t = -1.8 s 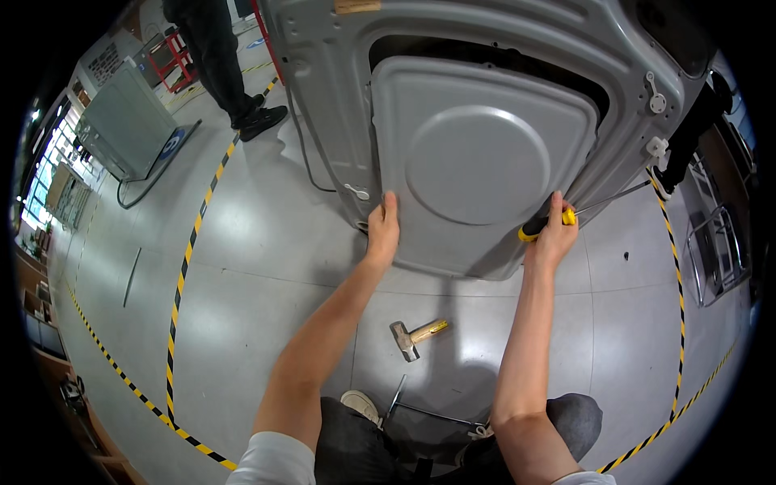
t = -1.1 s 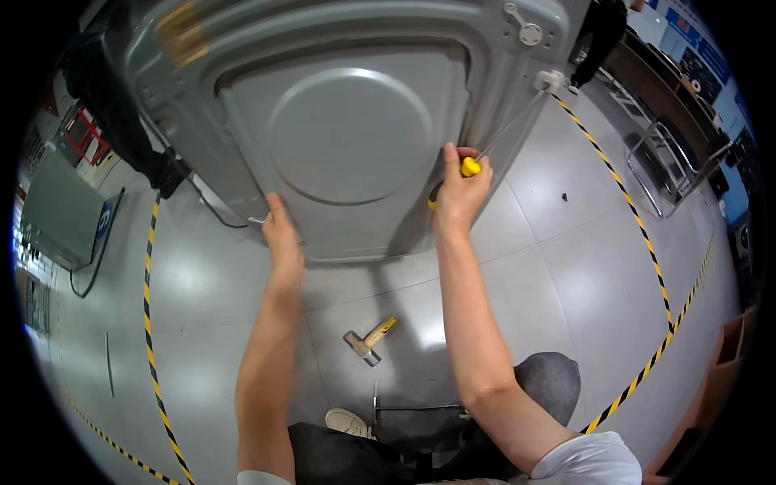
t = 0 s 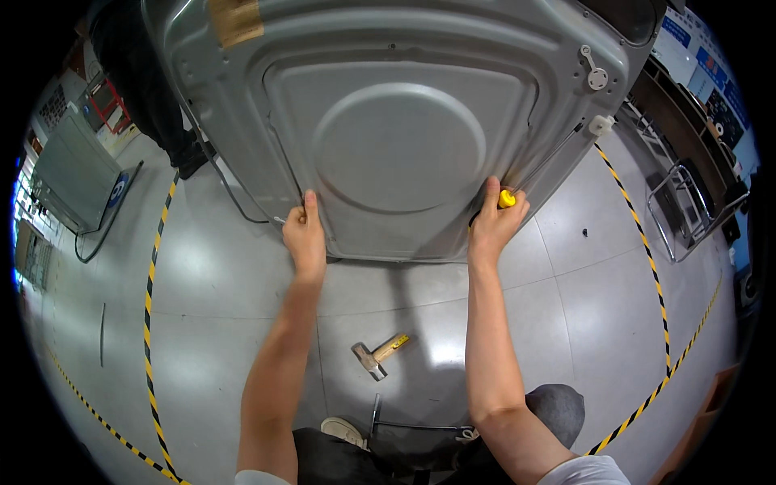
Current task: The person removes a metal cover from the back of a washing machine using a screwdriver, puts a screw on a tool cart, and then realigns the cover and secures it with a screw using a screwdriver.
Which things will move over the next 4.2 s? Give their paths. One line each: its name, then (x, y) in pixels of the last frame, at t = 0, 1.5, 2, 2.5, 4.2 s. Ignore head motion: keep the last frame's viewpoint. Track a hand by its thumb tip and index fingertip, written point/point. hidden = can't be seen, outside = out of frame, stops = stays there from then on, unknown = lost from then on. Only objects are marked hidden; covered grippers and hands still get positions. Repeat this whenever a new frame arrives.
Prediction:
left hand: (310, 193)/(311, 226) (313, 198)/(317, 230) (313, 197)/(316, 228) (316, 195)/(310, 227) (386, 158)/(305, 126)

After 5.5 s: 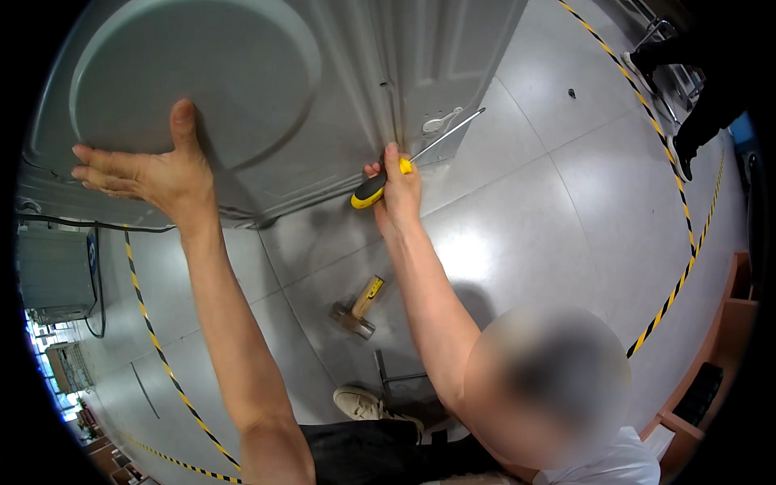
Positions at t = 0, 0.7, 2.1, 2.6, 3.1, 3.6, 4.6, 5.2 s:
gray metal cover with round embossing: (200, 85) (205, 92) (208, 89) (200, 93) (208, 88) (191, 117) (241, 172) hidden
yellow and black screwdriver: (409, 164) (405, 172) (403, 179) (394, 183) (402, 177) (410, 197) (362, 270) (367, 267)
left hand: (202, 101)/(82, 157) (216, 101)/(85, 150) (211, 108)/(82, 155) (222, 97)/(82, 128) (239, 102)/(82, 125) (251, 101)/(88, 117) (247, 80)/(78, 110) unknown
right hand: (393, 144)/(388, 156) (398, 153)/(386, 165) (384, 167)/(382, 176) (379, 167)/(376, 177) (383, 164)/(381, 174) (387, 188)/(390, 201) (353, 265)/(360, 274) (358, 264)/(364, 276)

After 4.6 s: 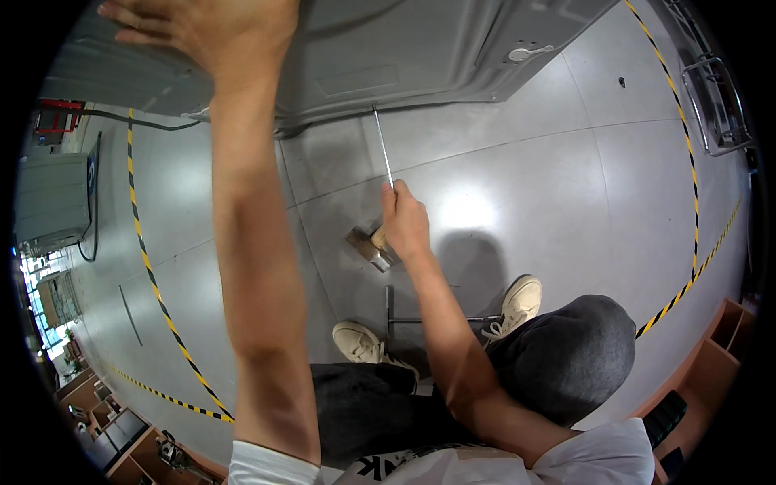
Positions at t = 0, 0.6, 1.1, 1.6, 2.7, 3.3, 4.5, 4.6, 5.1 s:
gray metal cover with round embossing: (333, 22) hidden hidden (333, 27) outside outside outside outside outside
yellow and black screwdriver: (394, 194) (400, 192) (399, 192) (398, 185) (447, 167) hidden (509, 40) stops
right hand: (386, 187)/(391, 199) (393, 187)/(395, 202) (393, 186)/(395, 199) (392, 180)/(394, 193) (441, 175)/(430, 186) unknown

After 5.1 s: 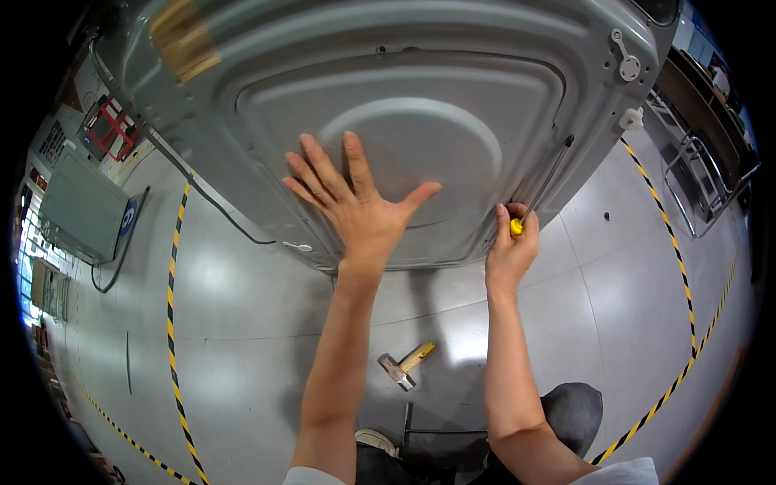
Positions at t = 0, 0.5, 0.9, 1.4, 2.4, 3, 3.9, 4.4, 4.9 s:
gray metal cover with round embossing: (410, 170) (415, 168) (414, 170) (403, 169) (411, 169) (407, 169) (374, 145) (352, 147) (386, 166)
yellow and black screwdriver: (518, 224) (521, 223) (522, 220) (522, 220) (549, 180) (548, 181) (457, 281) (462, 273) (468, 275)
left hand: (436, 186)/(347, 133) (441, 185)/(351, 137) (442, 183)/(357, 138) (412, 209)/(356, 153) (418, 202)/(342, 159) (409, 202)/(314, 182) (398, 196)/(287, 176) unknown
right hand: (502, 206)/(509, 214) (506, 206)/(513, 212) (505, 205)/(516, 211) (500, 203)/(517, 216) (514, 159)/(551, 162) (512, 158)/(548, 162) (463, 260)/(457, 261) stops

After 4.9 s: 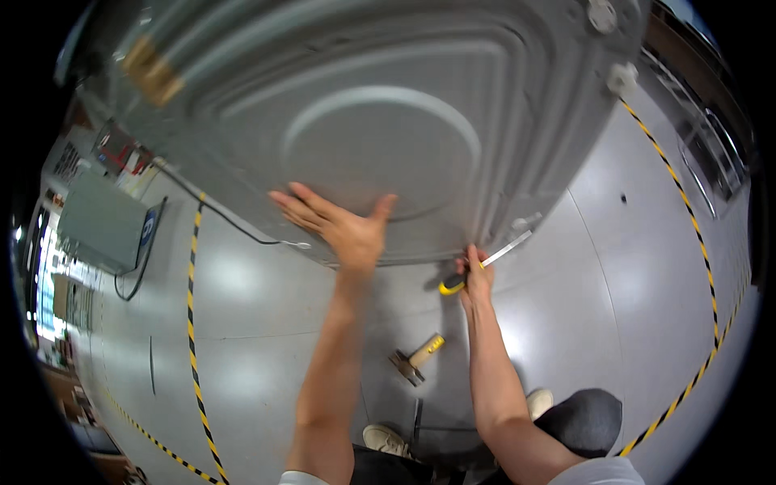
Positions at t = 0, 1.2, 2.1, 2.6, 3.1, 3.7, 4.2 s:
gray metal cover with round embossing: (382, 160) (415, 153) (417, 156) (414, 153) (410, 155) (408, 156) (402, 158)
left hand: (398, 196)/(293, 184) (356, 190)/(292, 199) (356, 193)/(296, 202) (352, 191)/(295, 201) (352, 192)/(293, 201) stops

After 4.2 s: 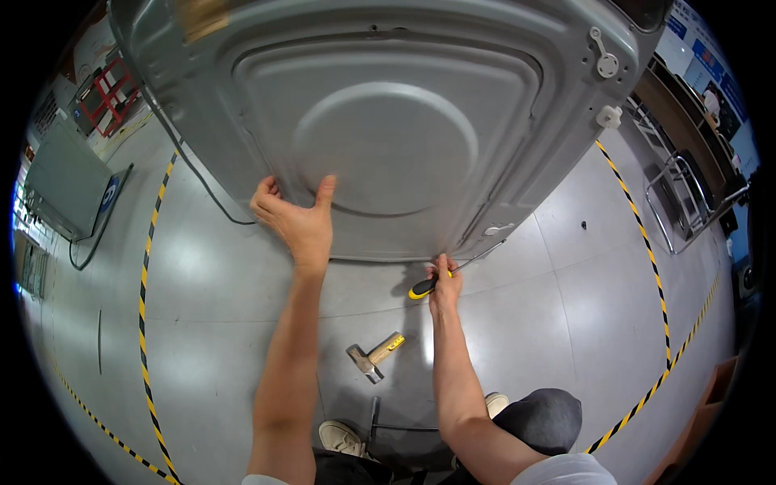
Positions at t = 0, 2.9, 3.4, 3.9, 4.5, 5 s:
gray metal cover with round embossing: (384, 155) (354, 194) hidden hidden (243, 219) (355, 188)
yellow and black screwdriver: (449, 274) (425, 272) (592, 253) (614, 368) (560, 369) (567, 338)
right hand: (440, 255)/(440, 257) (432, 255)/(431, 256) (601, 244)/(595, 246) (615, 361)/(613, 365) (558, 364)/(558, 372) (565, 328)/(560, 338)

